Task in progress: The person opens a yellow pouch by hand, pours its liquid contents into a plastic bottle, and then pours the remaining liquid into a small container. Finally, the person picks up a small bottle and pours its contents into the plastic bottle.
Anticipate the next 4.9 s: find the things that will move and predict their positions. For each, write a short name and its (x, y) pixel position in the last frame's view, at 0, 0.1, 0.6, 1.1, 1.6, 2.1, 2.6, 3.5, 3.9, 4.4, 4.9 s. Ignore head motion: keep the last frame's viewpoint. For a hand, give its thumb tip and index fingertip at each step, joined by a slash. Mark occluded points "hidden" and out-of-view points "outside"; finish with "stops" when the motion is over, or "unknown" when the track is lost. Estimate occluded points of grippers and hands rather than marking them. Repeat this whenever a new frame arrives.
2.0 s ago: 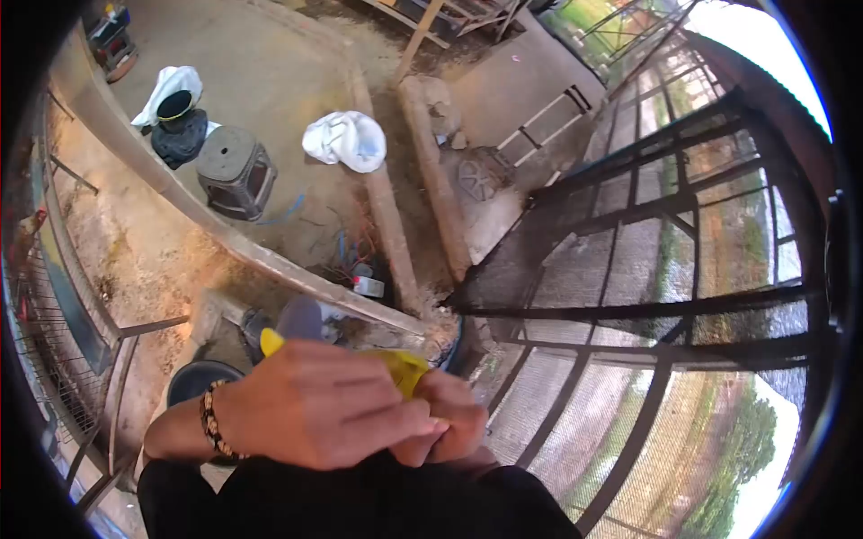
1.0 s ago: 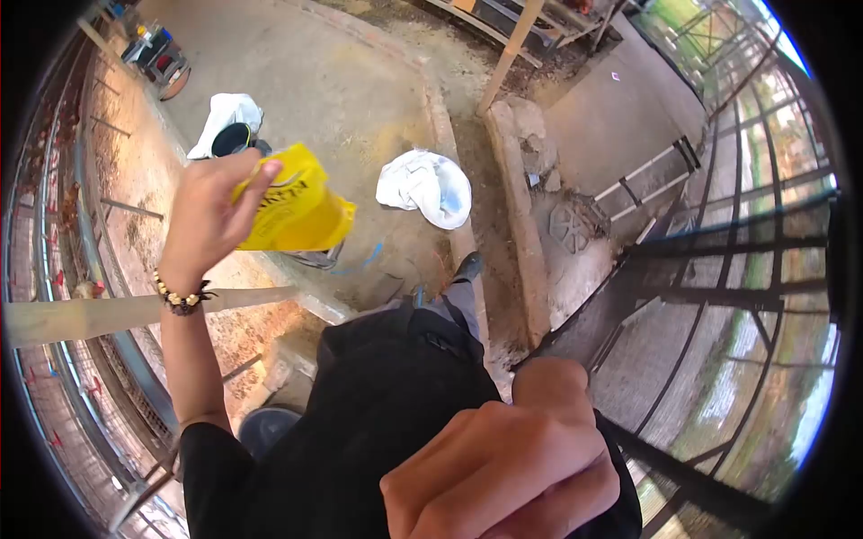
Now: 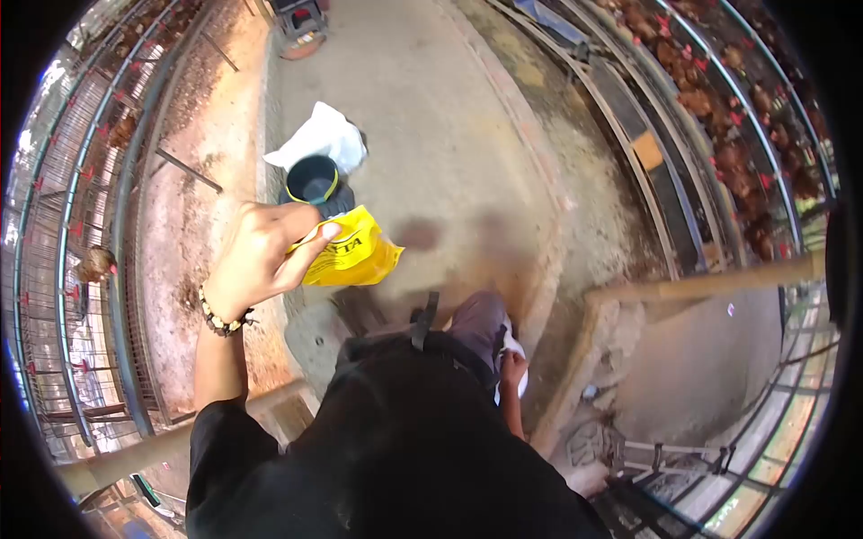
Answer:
yellow cooking oil pouch: (351, 251) (352, 164) outside outside outside outside outside outside outside outside outside
left hand: (328, 223)/(295, 243) (340, 139)/(305, 155) outside outside outside outside outside outside outside outside outside
right hand: (507, 348)/(501, 355) (514, 294)/(511, 296) outside/(434, 8) outside outside outside outside outside outside outside outside

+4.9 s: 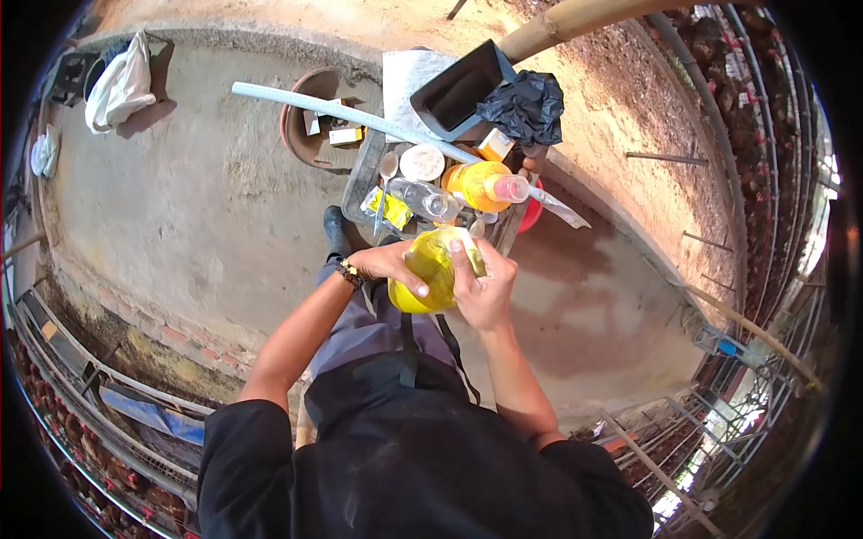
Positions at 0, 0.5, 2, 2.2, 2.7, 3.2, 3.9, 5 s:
yellow cooking oil pouch: (431, 269) (439, 288) (436, 269) (439, 272) (442, 272) (436, 264) (438, 263) (456, 273)
left hand: (426, 297)/(453, 257) (419, 312)/(461, 264) (407, 282)/(431, 279) (409, 284)/(428, 282) (413, 289)/(440, 286) unknown
right hand: (457, 242)/(457, 249) (466, 282)/(473, 286) (460, 229)/(462, 232) (460, 227)/(462, 232) (460, 223)/(464, 234) (457, 221)/(462, 233) (456, 216)/(464, 229) (464, 214)/(469, 215)

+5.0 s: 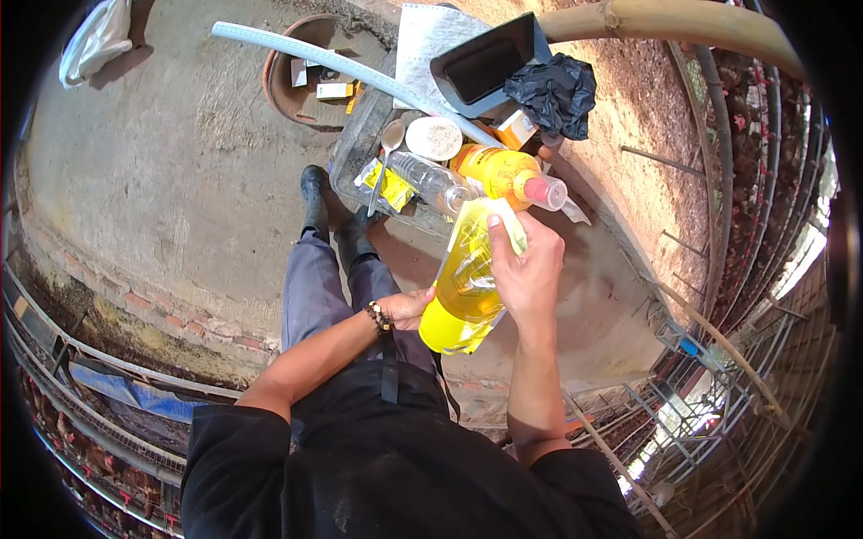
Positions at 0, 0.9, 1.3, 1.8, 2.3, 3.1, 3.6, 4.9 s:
yellow cooking oil pouch: (468, 278) (469, 273) (469, 269) (469, 269) (468, 269) (445, 316) (408, 409) (519, 504)
right hand: (498, 221)/(501, 221) (502, 209)/(505, 214) (502, 208)/(507, 205) (507, 208)/(510, 208) (505, 207)/(511, 208) (488, 343)/(494, 335) (430, 417)/(436, 415) (542, 507)/(550, 498)

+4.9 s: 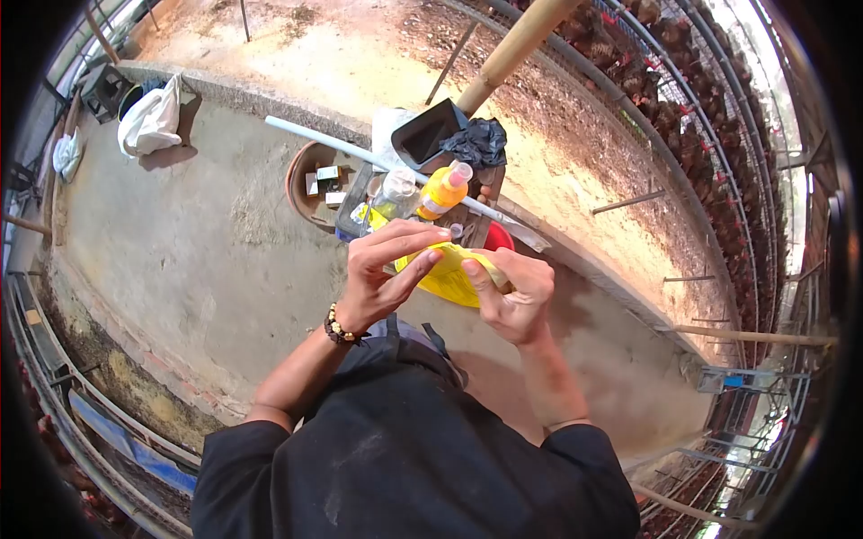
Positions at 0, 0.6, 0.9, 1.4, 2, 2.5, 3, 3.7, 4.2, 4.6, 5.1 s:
yellow cooking oil pouch: (448, 274) (443, 239) (442, 231) (452, 209) (515, 228) (534, 228) (503, 220) (497, 225) (496, 221) (504, 226) (502, 225)
left hand: (441, 257)/(445, 235) (431, 242)/(434, 238) (312, 303)/(320, 313) (290, 346)/(290, 355) (421, 258)/(413, 254) (517, 240)/(526, 223) (497, 227)/(496, 218) (493, 230)/(487, 228) (496, 223)/(495, 225) (492, 225)/(489, 224) (493, 225)/(497, 217)
right hand: (467, 261)/(471, 253) (448, 253)/(452, 247) (443, 248)/(446, 242) (472, 221)/(475, 219) (533, 230)/(534, 228) (536, 239)/(538, 233) (508, 230)/(510, 223) (503, 233)/(506, 220) (499, 235)/(501, 223) (506, 230)/(505, 217) (497, 227)/(489, 223)

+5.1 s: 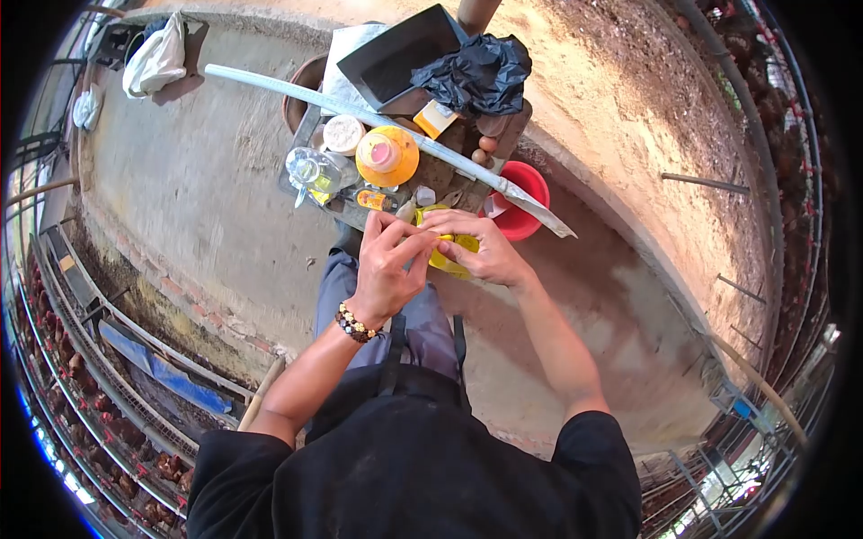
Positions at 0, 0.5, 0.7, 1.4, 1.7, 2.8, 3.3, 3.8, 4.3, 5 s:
yellow cooking oil pouch: (448, 245) (447, 239) (448, 237) (371, 306) (305, 290) (317, 248) (320, 252) (308, 246) (319, 249) (310, 247)
left hand: (427, 246)/(434, 236) (332, 281)/(320, 262) (324, 346)/(341, 358) (348, 344)/(340, 258) (286, 324)/(328, 256) (300, 270)/(374, 255) (308, 270)/(377, 256) (297, 260)/(358, 262) (294, 251)/(352, 258) (289, 248)/(350, 257)
right hand: (439, 247)/(429, 236) (445, 240)/(441, 236) (452, 241)/(448, 236) (404, 303)/(398, 308) (305, 242)/(296, 253) (305, 173)/(301, 186) (308, 166)/(303, 183) (303, 163)/(300, 176) (314, 162)/(327, 167) (304, 141)/(314, 163)

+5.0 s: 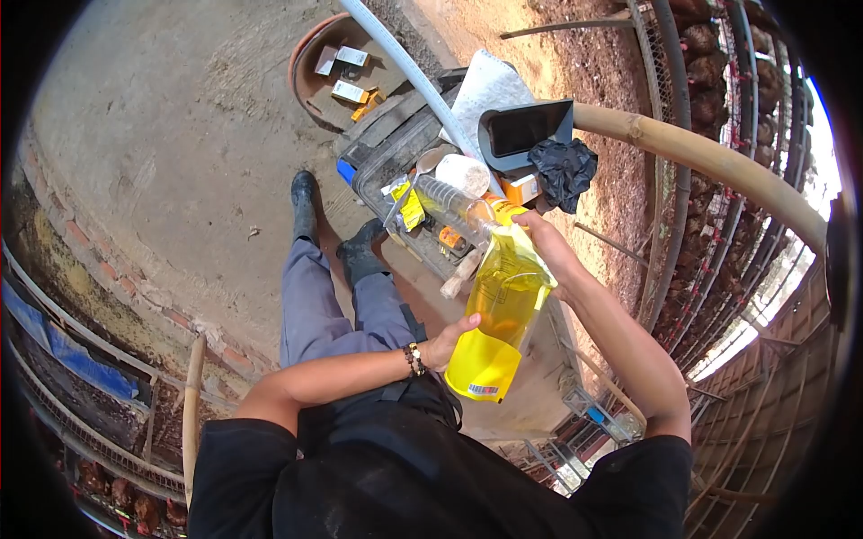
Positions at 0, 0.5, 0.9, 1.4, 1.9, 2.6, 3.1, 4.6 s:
left hand: (477, 313)/(508, 320) (476, 314)/(510, 323) (480, 314)/(512, 324) (485, 310)/(519, 328) (492, 311)/(526, 328) (494, 312)/(525, 332) (496, 312)/(529, 333) (501, 307)/(534, 328)
right hand: (515, 218)/(495, 230) (507, 229)/(497, 230) (501, 230)/(494, 230) (500, 231)/(494, 232) (506, 225)/(497, 239) (500, 225)/(491, 238) stops

